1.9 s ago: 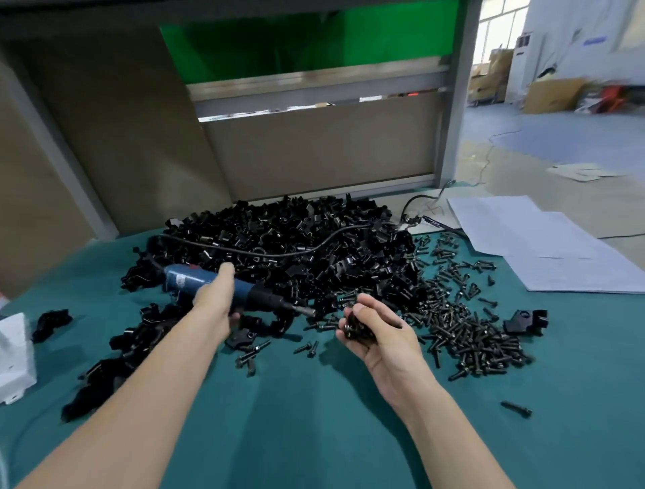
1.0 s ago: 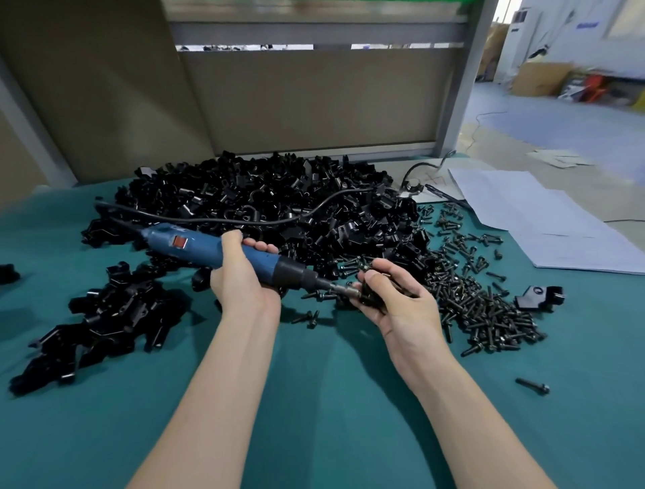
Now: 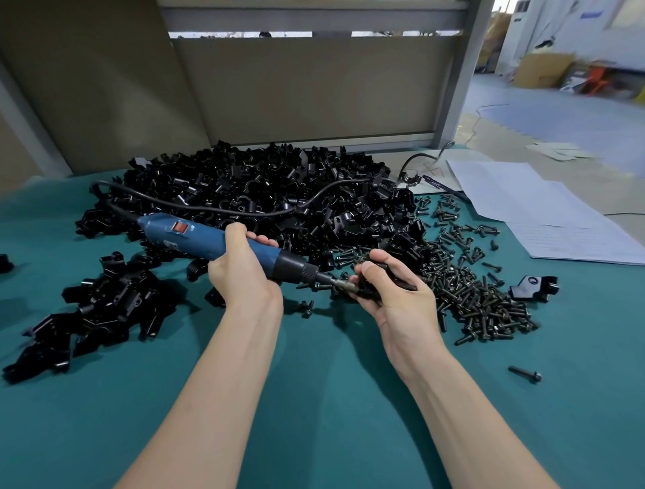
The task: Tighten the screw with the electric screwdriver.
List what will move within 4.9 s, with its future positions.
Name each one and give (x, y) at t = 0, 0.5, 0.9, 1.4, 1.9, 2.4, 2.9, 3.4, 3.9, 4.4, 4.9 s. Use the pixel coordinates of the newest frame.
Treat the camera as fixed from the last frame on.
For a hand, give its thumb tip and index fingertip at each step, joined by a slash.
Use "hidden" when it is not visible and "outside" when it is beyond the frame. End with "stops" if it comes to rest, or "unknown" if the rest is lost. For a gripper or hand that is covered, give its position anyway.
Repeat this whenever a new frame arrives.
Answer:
blue electric screwdriver: (238, 252) (238, 246) (240, 247) (240, 247) (240, 247) (231, 251) (191, 248) (217, 251) (219, 250) (224, 256) (224, 253)
black clamp assembly with screws: (375, 285) (378, 286) (377, 285) (375, 285) (374, 285) (374, 273) (399, 269) (365, 279) (364, 281) (367, 279) (373, 280)
left hand: (252, 227)/(250, 239) (253, 224)/(249, 234) (254, 225)/(251, 236) (255, 223)/(251, 233) (256, 222)/(251, 232) (236, 224)/(236, 234) (192, 220)/(190, 233) (218, 223)/(217, 233) (221, 224)/(222, 233) (225, 232)/(222, 241) (223, 231)/(210, 243)
right hand: (360, 268)/(366, 257) (365, 265)/(367, 256) (365, 265)/(367, 256) (364, 265)/(366, 257) (364, 266)/(364, 259) (354, 257)/(357, 242) (387, 255)/(389, 243) (346, 269)/(347, 253) (342, 275)/(342, 256) (338, 274)/(342, 255) (365, 271)/(359, 257)

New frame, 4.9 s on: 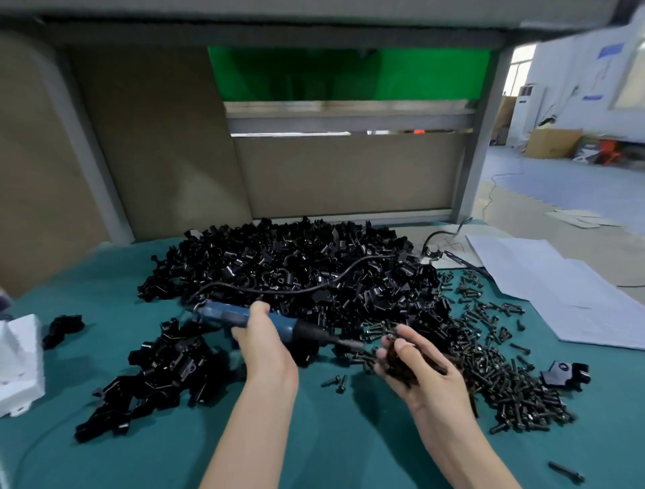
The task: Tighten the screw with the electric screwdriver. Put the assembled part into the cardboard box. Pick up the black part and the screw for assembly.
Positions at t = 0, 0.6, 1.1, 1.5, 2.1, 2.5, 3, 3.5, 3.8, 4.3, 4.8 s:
blue electric screwdriver: (267, 325) (260, 339) stops
black clamp assembly with screws: (405, 361) (354, 259) outside hidden hidden hidden hidden hidden hidden hidden hidden
black clamp half: hidden hidden hidden hidden hidden hidden (267, 379) (330, 366) (428, 338) (404, 342) (400, 344)
left hand: (270, 307)/(255, 315) (360, 271)/(348, 217) outside outside (294, 353)/(292, 327) (267, 390)/(260, 359) (251, 352)/(264, 336) (287, 385)/(293, 363) (278, 369)/(284, 350) (344, 320)/(347, 294) (345, 307)/(344, 304)
right hand: (397, 351)/(391, 336) (351, 230)/(339, 231) outside (411, 60)/(417, 50) (352, 333)/(352, 302) (354, 358)/(364, 319) (318, 358)/(307, 340) (319, 378)/(320, 341) (414, 349)/(422, 322) (409, 348)/(406, 329) (398, 349)/(397, 329)

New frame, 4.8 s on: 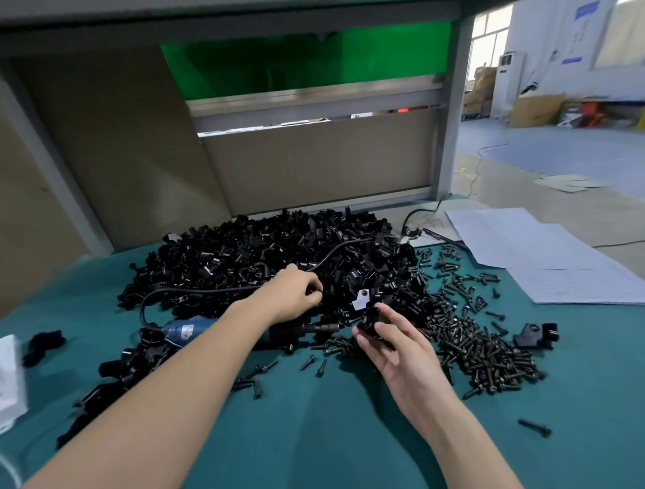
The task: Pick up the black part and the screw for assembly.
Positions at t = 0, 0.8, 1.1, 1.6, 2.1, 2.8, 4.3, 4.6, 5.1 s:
black clamp half: (374, 323) (324, 350) (317, 351) (313, 355) (334, 346) (379, 331) (334, 365) stops
black clamp half: (311, 289) (293, 338) (308, 354) (308, 358) (326, 346) (371, 331) (321, 364) stops
left hand: (321, 293)/(322, 290) (288, 355)/(293, 337) (305, 361)/(315, 342) (305, 360)/(319, 343) (241, 361)/(246, 343) (295, 371)/(295, 354) (304, 347)/(311, 359) (304, 346)/(310, 346) (309, 359)/(308, 351)
right hand: (373, 327)/(370, 309) (328, 344)/(319, 328) (316, 350)/(313, 328) (310, 360)/(308, 330) (336, 338)/(322, 332) (382, 308)/(367, 306) (310, 367)/(305, 350) stops

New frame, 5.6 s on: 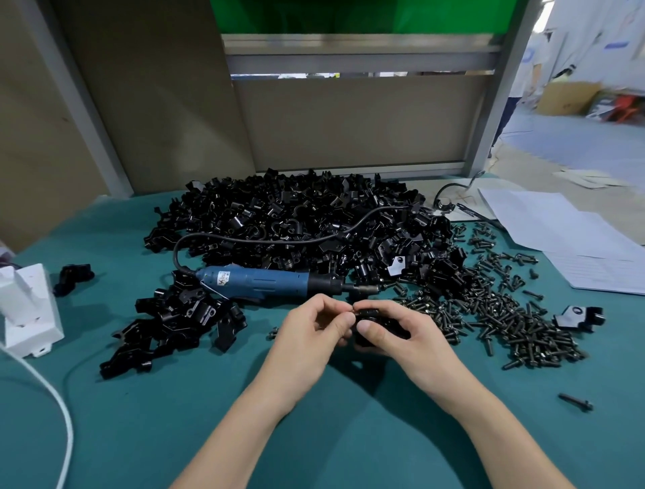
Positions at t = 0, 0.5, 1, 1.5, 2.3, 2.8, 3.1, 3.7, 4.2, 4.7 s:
black clamp half: (380, 327) (378, 329) (377, 333) (375, 335) (442, 287) (447, 286) (444, 286) (395, 311) (391, 311) (385, 316)
black clamp half: (366, 325) (365, 329) (363, 333) (365, 335) (434, 286) (438, 286) (434, 286) (385, 311) (382, 310) (376, 316)
dark flanged screw: (357, 314) (361, 313) (355, 322) (364, 317) (439, 267) (443, 267) (441, 266) (387, 291) (385, 294) (377, 299)
dark flanged screw: hidden hidden hidden hidden (357, 321) (363, 314) (367, 311) (369, 316) (371, 320) (367, 324)
left hand: (349, 316)/(353, 315) (352, 308)/(352, 308) (349, 316)/(355, 334) (355, 319)/(353, 323) (364, 320)/(359, 310) (360, 316)/(367, 310) (362, 313)/(368, 308) (366, 318)/(373, 311) (365, 320)/(371, 315) (364, 315)/(368, 332)
right hand: (361, 324)/(352, 309) (363, 318)/(353, 305) (359, 331)/(348, 312) (363, 321)/(349, 309) (447, 269)/(434, 265) (453, 270)/(437, 265) (447, 271)/(430, 265) (392, 298)/(376, 286) (385, 300)/(375, 285) (375, 304)/(366, 290)

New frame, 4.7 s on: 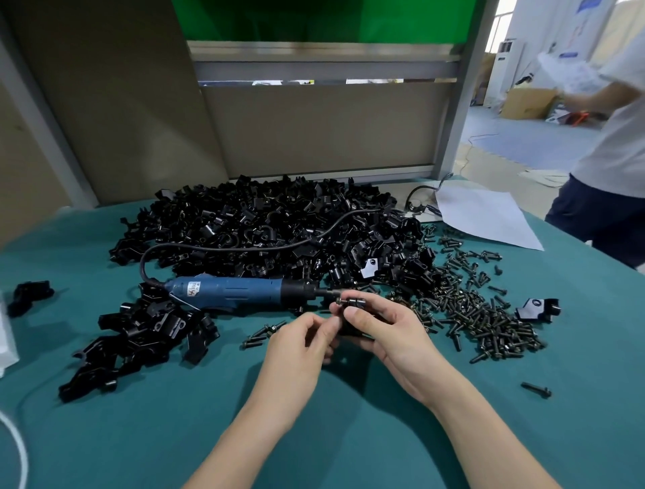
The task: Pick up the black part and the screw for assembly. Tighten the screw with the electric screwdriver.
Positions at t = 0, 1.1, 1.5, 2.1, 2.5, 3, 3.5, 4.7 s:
blue electric screwdriver: (255, 293) (255, 293) (255, 293) (255, 293) (255, 293) (255, 293) (243, 292) (262, 244)
black clamp half: (357, 319) (360, 319) (361, 320) (356, 323) (359, 327) (368, 314) (282, 272) (381, 298)
black clamp half: (348, 319) (351, 319) (352, 320) (346, 323) (350, 327) (359, 314) (275, 272) (374, 298)
dark flanged screw: (349, 301) (351, 303) (353, 304) (345, 308) (348, 311) (358, 293) hidden (380, 279)
dark flanged screw: (340, 327) (340, 329) (344, 330) (341, 336) (342, 339) (343, 315) hidden (367, 300)
left hand: (336, 318)/(341, 335) (336, 322)/(339, 335) (340, 328)/(344, 325) (338, 336)/(335, 342) (344, 341)/(337, 341) (301, 297)/(308, 302) (242, 268)/(246, 281) (270, 213)/(265, 222)
right hand: (346, 307)/(338, 294) (350, 308)/(339, 297) (350, 308)/(338, 298) (344, 314)/(334, 295) (344, 313)/(332, 305) (364, 299)/(351, 290) (260, 262)/(257, 259) (374, 283)/(367, 275)

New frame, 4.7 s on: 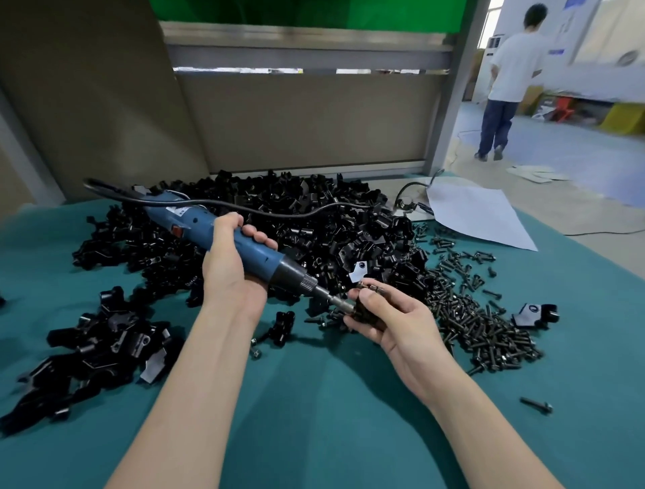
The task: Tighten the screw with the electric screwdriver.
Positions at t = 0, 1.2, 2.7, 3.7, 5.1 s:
blue electric screwdriver: (238, 249) (249, 257) (235, 278) (193, 264) (228, 278)
dark flanged screw: (370, 287) (376, 286) (350, 287) (355, 290) (352, 300)
left hand: (248, 214)/(243, 224) (261, 227)/(255, 238) (236, 248)/(236, 259) (201, 233)/(198, 243) (234, 254)/(227, 260)
right hand: (363, 292)/(355, 282) (373, 290)/(364, 281) (337, 300)/(340, 282) (343, 307)/(347, 284) (336, 313)/(340, 293)

